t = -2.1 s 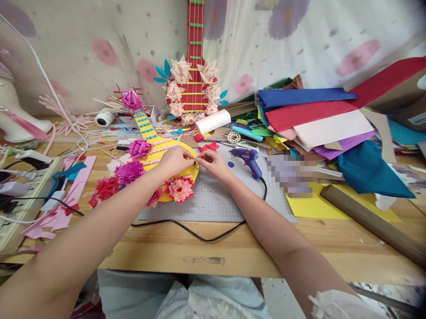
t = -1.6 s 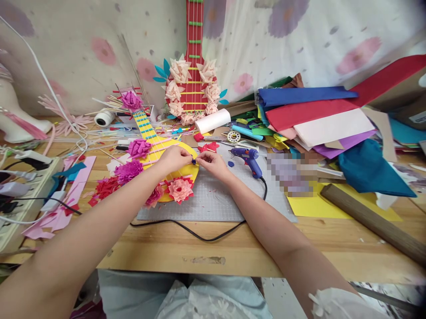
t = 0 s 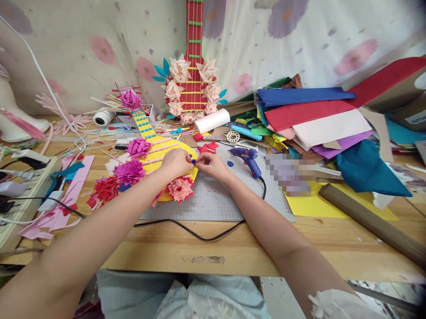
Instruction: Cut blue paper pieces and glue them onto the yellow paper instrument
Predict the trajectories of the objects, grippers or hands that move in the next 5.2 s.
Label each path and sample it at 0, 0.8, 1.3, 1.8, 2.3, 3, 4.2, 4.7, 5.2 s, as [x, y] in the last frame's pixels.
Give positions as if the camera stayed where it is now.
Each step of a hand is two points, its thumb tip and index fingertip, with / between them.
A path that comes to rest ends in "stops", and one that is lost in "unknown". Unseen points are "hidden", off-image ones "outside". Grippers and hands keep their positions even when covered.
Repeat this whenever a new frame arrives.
left hand: [191, 165]/[190, 165] [216, 163]/[219, 159] [182, 150]/[181, 149] [188, 155]/[190, 156] [190, 158]/[189, 158] [188, 147]/[187, 149] [227, 176]/[223, 177] [223, 173]/[219, 175] [222, 171]/[218, 174]
right hand: [197, 165]/[197, 164] [221, 164]/[221, 166] [221, 163]/[223, 170] [221, 163]/[223, 170] [221, 163]/[223, 171] [219, 162]/[220, 168] [223, 171]/[226, 169] [226, 177]/[225, 173] [250, 162]/[256, 166]

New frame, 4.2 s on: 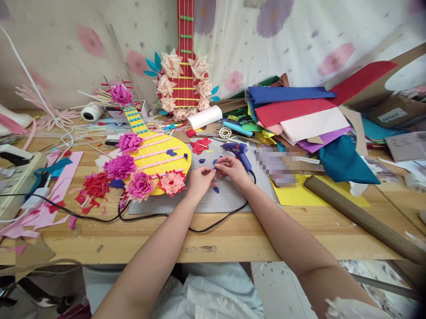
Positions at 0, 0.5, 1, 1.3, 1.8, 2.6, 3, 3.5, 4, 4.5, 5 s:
blue hot glue gun: [238, 150] [238, 150] [239, 151] [237, 149] [234, 152] [228, 158] [228, 158] [229, 157] [237, 149] stops
small blue paper petal: [214, 168] [212, 167] [211, 166] [210, 164] [202, 160] [202, 161] [202, 161] [203, 161] [201, 161] [202, 160] [196, 157]
left hand: [218, 170]/[215, 171] [215, 167]/[211, 169] [214, 165]/[210, 168] [212, 165]/[209, 167] [202, 161]/[201, 163] [201, 163]/[201, 165] [202, 163]/[202, 166] [203, 164]/[203, 166] [202, 160]/[200, 161] [200, 160]/[200, 161] [196, 160]/[198, 158]
right hand: [214, 165]/[218, 163] [218, 171]/[217, 167] [240, 156]/[246, 160] [231, 154]/[236, 155] [228, 156]/[230, 164] [222, 163]/[230, 171] [222, 163]/[231, 171] [223, 162]/[229, 170] [231, 155]/[239, 157] [216, 166]/[221, 165] [197, 158]/[199, 159]

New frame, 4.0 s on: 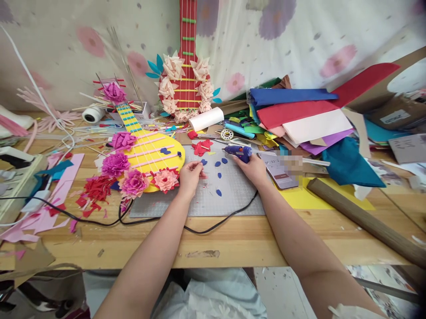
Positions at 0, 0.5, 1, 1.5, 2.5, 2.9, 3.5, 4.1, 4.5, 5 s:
small blue paper petal: [204, 163] [204, 163] [199, 159] [201, 155] [185, 149] [184, 151] [182, 154] stops
left hand: [204, 162]/[203, 163] [202, 162]/[203, 163] [199, 162]/[200, 160] [207, 163]/[204, 158] [173, 146]/[171, 140] [172, 147]/[171, 142] [168, 148]/[167, 142] [169, 145]/[169, 140] [201, 155]/[205, 152] [207, 174]/[212, 171]
right hand: [233, 157]/[241, 160] [219, 168]/[223, 168] [199, 161]/[202, 161] [201, 153]/[205, 154] [186, 155]/[186, 149] [185, 152]/[185, 148] [184, 158]/[182, 150] [184, 157]/[183, 147] [215, 163]/[214, 160] [222, 176]/[216, 168]

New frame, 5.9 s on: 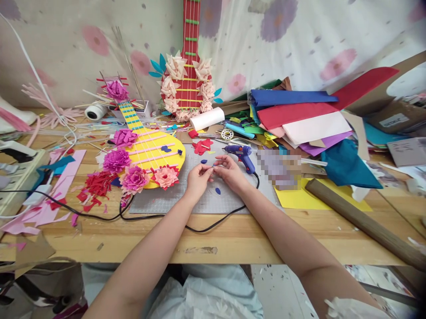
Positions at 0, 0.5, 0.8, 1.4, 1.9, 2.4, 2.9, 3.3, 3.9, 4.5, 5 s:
blue hot glue gun: [242, 152] [242, 152] [242, 152] [242, 151] [232, 164] [233, 164] [233, 163] [244, 151] stops
small blue paper petal: [214, 167] [209, 167] [203, 165] [204, 166] [204, 165] [204, 165] [204, 165] [206, 165] [212, 156] [200, 155] [199, 155]
left hand: [214, 168]/[212, 169] [211, 167]/[208, 168] [204, 165]/[201, 166] [206, 167]/[203, 167] [205, 167]/[202, 166] [204, 167]/[203, 166] [206, 168]/[204, 167] [206, 167]/[205, 167] [212, 159]/[209, 157] [200, 158]/[199, 157] [198, 160]/[193, 156]
right hand: [214, 168]/[217, 158] [218, 164]/[222, 161] [245, 157]/[259, 169] [230, 158]/[233, 160] [225, 171]/[224, 167] [225, 171]/[223, 165] [225, 170]/[224, 165] [235, 155]/[239, 159] [234, 165]/[244, 168] [200, 157]/[203, 159] [197, 156]/[200, 159]

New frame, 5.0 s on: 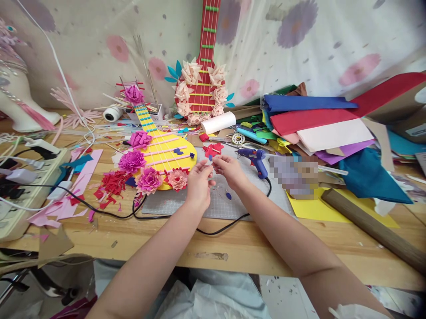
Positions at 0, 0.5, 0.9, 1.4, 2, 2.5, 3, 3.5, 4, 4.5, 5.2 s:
small blue paper petal: [211, 159] [196, 160] [194, 159] [195, 158] stops
small blue paper petal: [228, 196] [228, 196] [228, 196] [228, 196] [228, 196] [228, 196] [228, 196] [228, 196] [228, 196] [227, 186] [217, 170]
left hand: [211, 164]/[206, 159] [175, 144]/[173, 135] [175, 148]/[174, 138] [186, 161]/[185, 141] [190, 157]/[191, 138] [190, 156]/[194, 137] [192, 147]/[196, 134] [219, 173]/[220, 176] [211, 176]/[215, 173] [210, 176]/[214, 170] [215, 172]/[211, 167]
right hand: [209, 159]/[212, 162] [194, 162]/[202, 161] [192, 160]/[200, 160] [194, 157]/[197, 158] [197, 158]/[201, 159] [197, 155]/[201, 158] [211, 156]/[214, 157] [228, 166]/[232, 168] [226, 184]/[225, 183] [227, 187]/[228, 183] [218, 170]/[221, 165]

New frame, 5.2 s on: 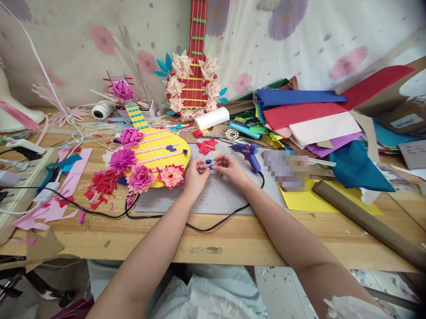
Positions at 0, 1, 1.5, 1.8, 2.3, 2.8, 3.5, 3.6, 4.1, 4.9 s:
blue hot glue gun: [248, 152] [248, 152] [248, 152] [248, 152] [248, 152] [248, 152] [247, 152] [248, 152] [242, 158] [237, 162]
right hand: [211, 167]/[215, 162] [213, 165]/[217, 160] [214, 164]/[218, 158] [215, 163]/[219, 158] [213, 164]/[217, 160] [222, 157]/[224, 162] [249, 163]/[261, 167] [244, 158]/[253, 158] [236, 165]/[238, 168] [231, 169]/[233, 169]

